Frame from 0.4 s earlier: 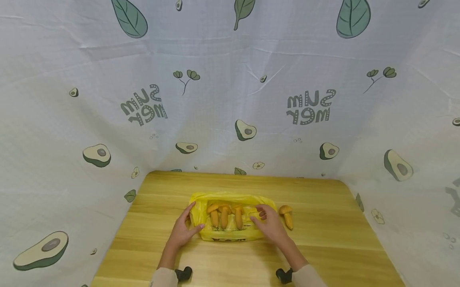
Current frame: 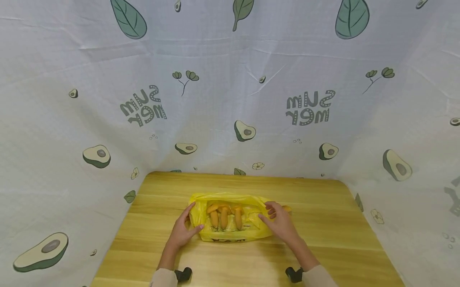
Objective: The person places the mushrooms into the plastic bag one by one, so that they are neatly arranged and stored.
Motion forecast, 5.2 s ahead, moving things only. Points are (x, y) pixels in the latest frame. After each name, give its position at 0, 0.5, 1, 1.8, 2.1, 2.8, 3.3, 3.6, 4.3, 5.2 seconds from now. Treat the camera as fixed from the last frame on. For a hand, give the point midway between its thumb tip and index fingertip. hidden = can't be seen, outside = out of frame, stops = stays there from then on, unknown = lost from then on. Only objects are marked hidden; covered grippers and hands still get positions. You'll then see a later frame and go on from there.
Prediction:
right hand: (270, 212) (282, 210) (290, 212) (297, 218) (298, 219) (296, 220) (296, 220) (296, 221) (299, 219) (295, 212)

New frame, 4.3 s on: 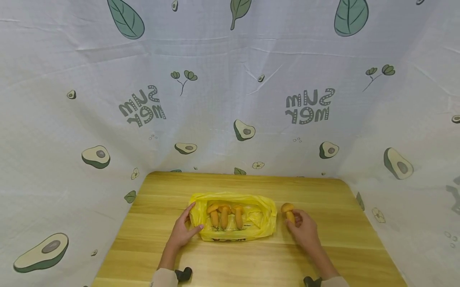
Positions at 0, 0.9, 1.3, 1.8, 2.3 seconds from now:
orange-yellow mushroom: (289, 212) (286, 205) (277, 202) (264, 204) (253, 208)
right hand: (299, 218) (295, 211) (285, 209) (271, 210) (261, 213)

